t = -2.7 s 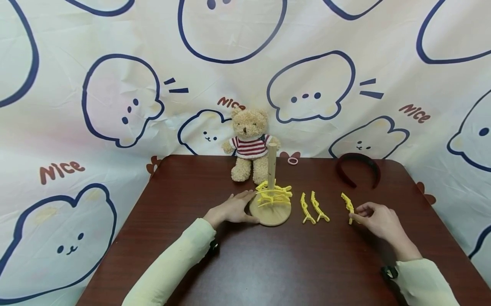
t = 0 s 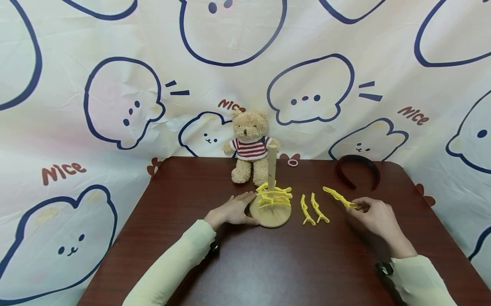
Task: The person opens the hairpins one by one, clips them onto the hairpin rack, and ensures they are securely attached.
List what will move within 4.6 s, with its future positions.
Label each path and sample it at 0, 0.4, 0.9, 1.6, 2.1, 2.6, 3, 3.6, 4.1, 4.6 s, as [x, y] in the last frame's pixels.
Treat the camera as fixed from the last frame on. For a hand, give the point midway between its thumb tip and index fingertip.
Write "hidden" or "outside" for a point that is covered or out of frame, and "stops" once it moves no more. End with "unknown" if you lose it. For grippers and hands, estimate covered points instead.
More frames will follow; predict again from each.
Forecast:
yellow branch-shaped hairpin: [339, 198] [327, 193] [313, 188] [295, 183] [286, 182] [278, 181] [277, 181] stops
right hand: [344, 206] [335, 202] [322, 198] [305, 194] [295, 191] [287, 189] [285, 189] stops

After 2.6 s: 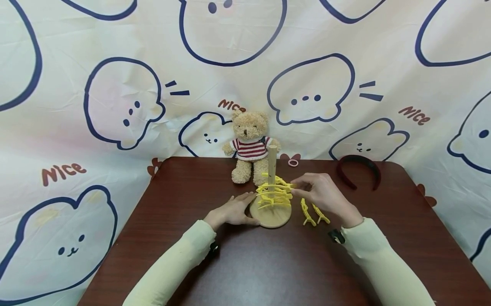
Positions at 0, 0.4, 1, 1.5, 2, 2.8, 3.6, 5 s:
right hand: [287, 190] [285, 190] [283, 190] [282, 189] [283, 188] [299, 194] [317, 211] [319, 220]

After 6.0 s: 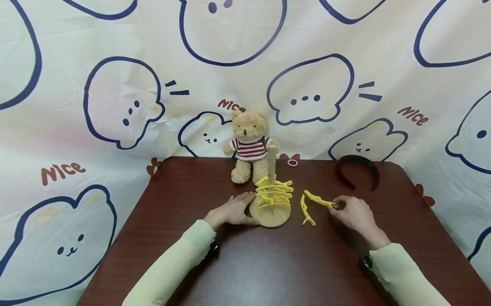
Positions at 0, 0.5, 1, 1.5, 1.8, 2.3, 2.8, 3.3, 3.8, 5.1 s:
yellow branch-shaped hairpin: [319, 201] [315, 188] [307, 180] [297, 179] [287, 179] [278, 178] stops
right hand: [327, 207] [323, 195] [316, 189] [307, 186] [300, 185] [290, 183] [287, 182] [285, 182] [283, 181] [298, 195]

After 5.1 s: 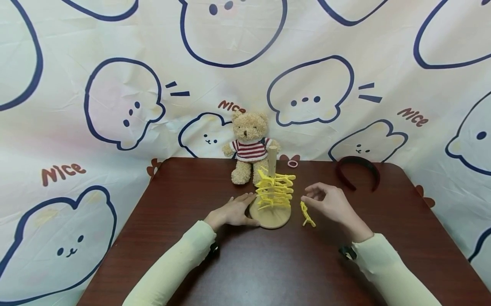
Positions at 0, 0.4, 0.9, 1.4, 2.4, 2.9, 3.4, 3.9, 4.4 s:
yellow branch-shaped hairpin: [306, 212] [306, 212] [305, 208] [306, 209] [310, 206] [314, 192] [313, 175] [308, 169] [299, 172]
right hand: [298, 196] [301, 210] [302, 220] [307, 221] [313, 217] [322, 198] [322, 180] [319, 175] [312, 176]

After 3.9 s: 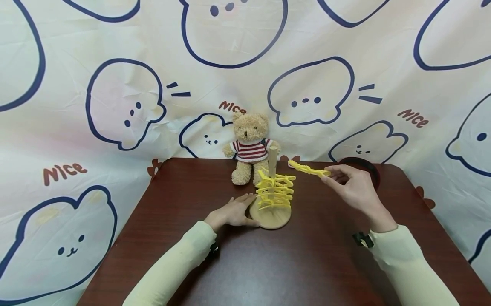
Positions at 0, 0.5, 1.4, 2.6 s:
yellow branch-shaped hairpin: [308, 169] [299, 172] [280, 173] hidden
right hand: [319, 176] [312, 176] [290, 175] unknown

